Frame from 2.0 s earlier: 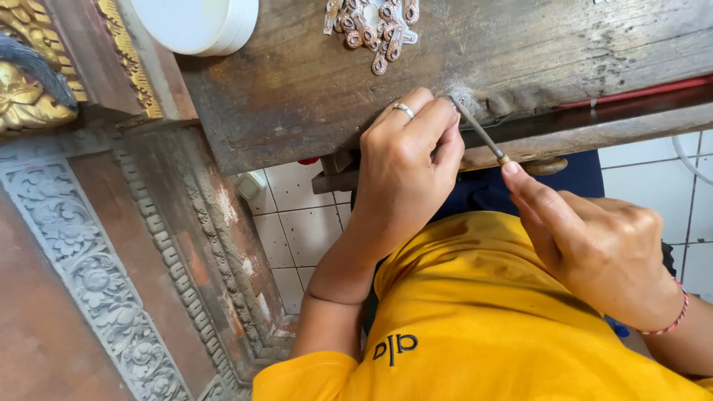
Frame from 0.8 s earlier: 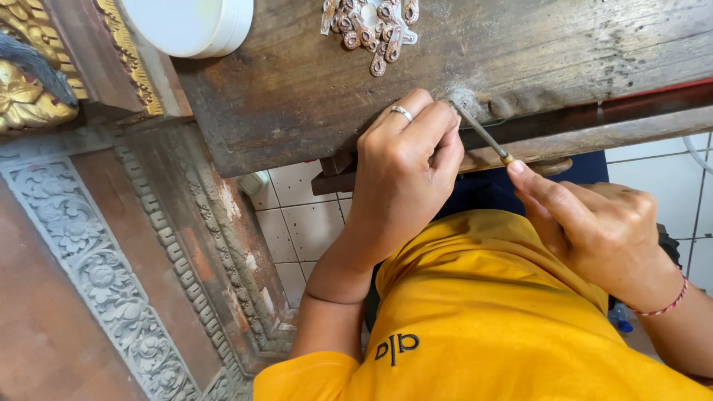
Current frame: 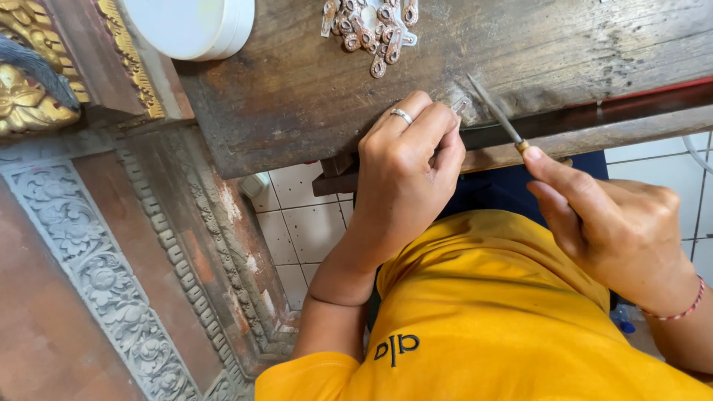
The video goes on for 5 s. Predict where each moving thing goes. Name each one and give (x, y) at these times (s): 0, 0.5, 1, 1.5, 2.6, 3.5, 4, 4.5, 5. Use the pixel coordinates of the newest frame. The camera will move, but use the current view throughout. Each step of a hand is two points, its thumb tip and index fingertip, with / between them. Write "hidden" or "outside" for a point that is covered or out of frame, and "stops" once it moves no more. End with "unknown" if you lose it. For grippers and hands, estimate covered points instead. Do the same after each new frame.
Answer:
needle file with wooden handle: (520, 143) (502, 136) (503, 135) (490, 139) outside outside outside outside outside
small silver filigree piece: (458, 107) (459, 109) (459, 107) (455, 110) outside outside outside outside hidden
left hand: (437, 122)/(435, 152) (441, 119)/(442, 147) (439, 119)/(445, 142) (443, 118)/(444, 143) outside/(466, 0) outside outside outside (437, 7)/outside
right hand: (539, 186)/(532, 152) (524, 172)/(510, 147) (524, 172)/(511, 145) (509, 171)/(500, 147) (624, 53)/outside outside outside outside outside

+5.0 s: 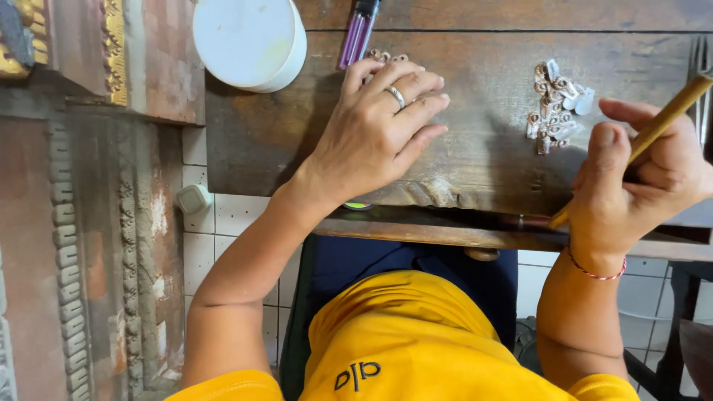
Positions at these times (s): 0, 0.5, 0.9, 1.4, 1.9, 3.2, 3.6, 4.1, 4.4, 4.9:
needle file with wooden handle: (704, 80) (611, 81) (630, 83) (658, 70) (637, 71) (463, 218) (464, 212) (467, 222) (464, 236) (452, 225)
small silver filigree piece: hidden hidden hidden hidden hidden (442, 203) (441, 200) (440, 194) (440, 191) (436, 189)
left hand: (444, 123)/(443, 102) (383, 93)/(352, 126) (373, 112)/(363, 113) (369, 98)/(343, 123) (347, 91)/(345, 87) (432, 205)/(432, 198) (431, 203)/(433, 199) (422, 194)/(419, 214) stops
right hand: (618, 114)/(606, 106) (590, 133)/(583, 130) (603, 134)/(593, 136) (620, 129)/(612, 125) (604, 124)/(601, 122) (465, 253)/(473, 227) (469, 243)/(472, 221) (472, 253)/(472, 230) (472, 268)/(470, 247) (464, 252)/(456, 233)

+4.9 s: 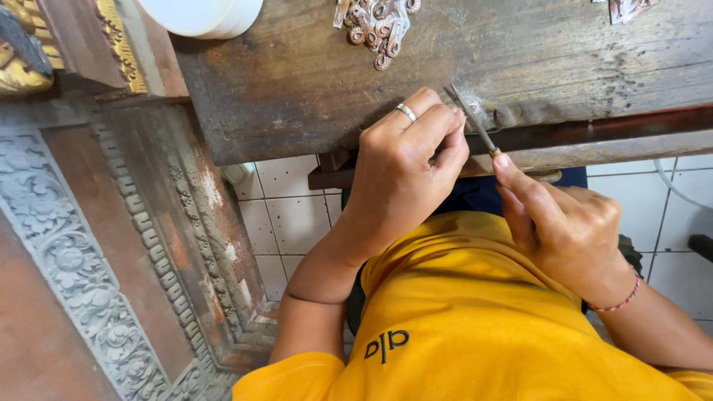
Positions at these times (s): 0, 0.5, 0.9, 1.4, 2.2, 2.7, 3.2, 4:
needle file with wooden handle: (495, 151) (500, 151) (485, 142) (484, 145) (501, 127) (500, 173) (505, 163) (497, 161)
small silver filigree piece: (460, 111) (477, 109) (479, 106) (483, 106) (479, 105) (488, 101) (478, 105) (477, 106)
left hand: (440, 117)/(445, 144) (457, 119)/(447, 140) (468, 110)/(451, 143) (468, 110)/(449, 145) (467, 113)/(465, 132) (470, 110)/(450, 145) (468, 110)/(461, 136) (460, 112)/(451, 145)
right hand: (513, 182)/(500, 160) (513, 191)/(510, 160) (507, 187)/(494, 152) (513, 190)/(491, 155) (517, 176)/(514, 137) (516, 217)/(506, 180) (517, 207)/(515, 168) (511, 200)/(507, 168)

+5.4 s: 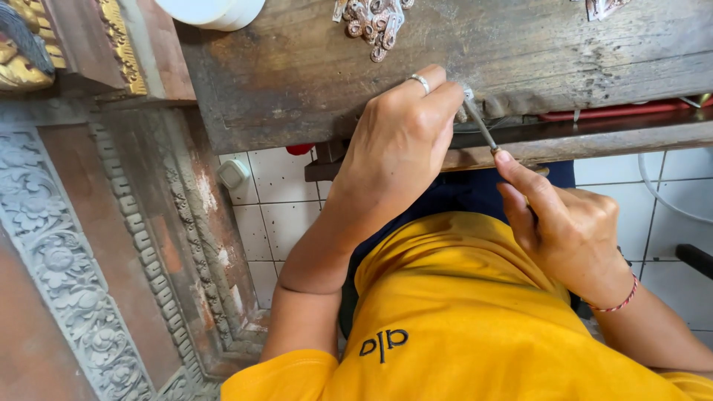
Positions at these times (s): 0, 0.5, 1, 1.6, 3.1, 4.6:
needle file with wooden handle: (495, 148) (493, 149) (486, 143) (475, 129) (500, 133) (489, 150)
right hand: (514, 184)/(502, 160) (515, 183)/(500, 159) (506, 179)/(492, 153) (491, 168)/(480, 138) (511, 173)/(508, 142) (498, 188)/(498, 157)

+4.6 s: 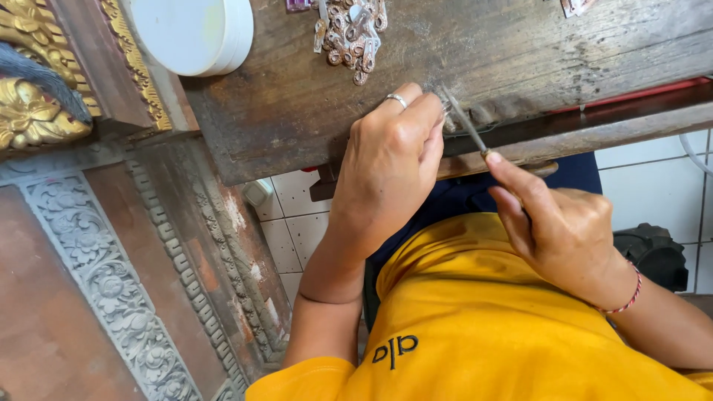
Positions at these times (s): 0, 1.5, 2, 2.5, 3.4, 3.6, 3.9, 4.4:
needle file with wooden handle: (486, 153) (493, 167) (487, 163) (481, 157) (563, 102) (617, 65) (568, 83) (538, 106)
small silver filigree piece: (447, 111) (453, 101) (454, 97) (454, 99) (436, 69) (431, 60) (413, 57) (416, 69)
left hand: (430, 117)/(420, 140) (431, 117)/(427, 141) (431, 114)/(426, 139) (429, 116)/(424, 144) (426, 84)/(419, 80) (442, 74)/(430, 80) (434, 75)/(416, 62) (437, 86)/(428, 55)
right hand: (500, 190)/(495, 159) (513, 204)/(502, 174) (508, 197)/(496, 169) (506, 195)/(489, 164) (573, 148)/(580, 106) (617, 118)/(635, 74) (573, 132)/(582, 93) (546, 150)/(553, 111)

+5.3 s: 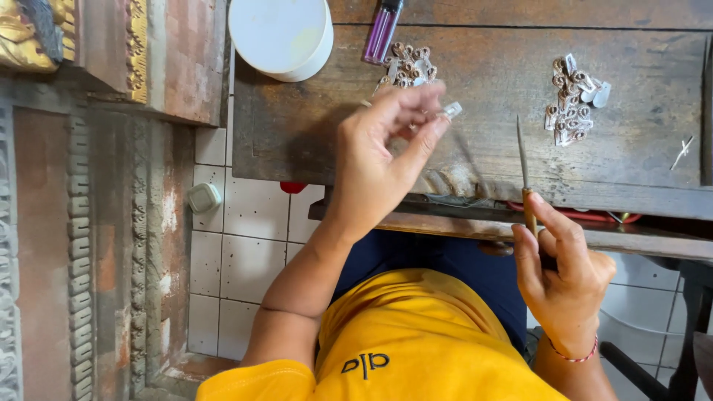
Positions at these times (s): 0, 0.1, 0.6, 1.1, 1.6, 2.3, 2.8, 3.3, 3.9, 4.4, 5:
needle file with wooden handle: (527, 190) (530, 190) (662, 133) (596, 249) (598, 237) (474, 202) (479, 224) (473, 214) (473, 224) (476, 227) (478, 230)
small silver filigree piece: (450, 111) (422, 108) (422, 108) (422, 108) (448, 128) (468, 182) (469, 178) (475, 175) stops
left hand: (444, 125)/(441, 94) (406, 86)/(381, 33) (366, 87)/(350, 57) (401, 118)/(399, 107) (437, 134)/(437, 130) (457, 183)/(453, 185) (446, 180)/(445, 197) stops
right hand: (524, 225)/(538, 199) (526, 224)/(540, 200) (638, 172)/(641, 234) (642, 159)/(610, 207) (633, 180)/(609, 214) (479, 232)/(478, 211) (487, 253)/(485, 234) (483, 244)/(477, 224) (486, 251)/(478, 233) (486, 254)/(480, 234) (484, 258)/(485, 238)

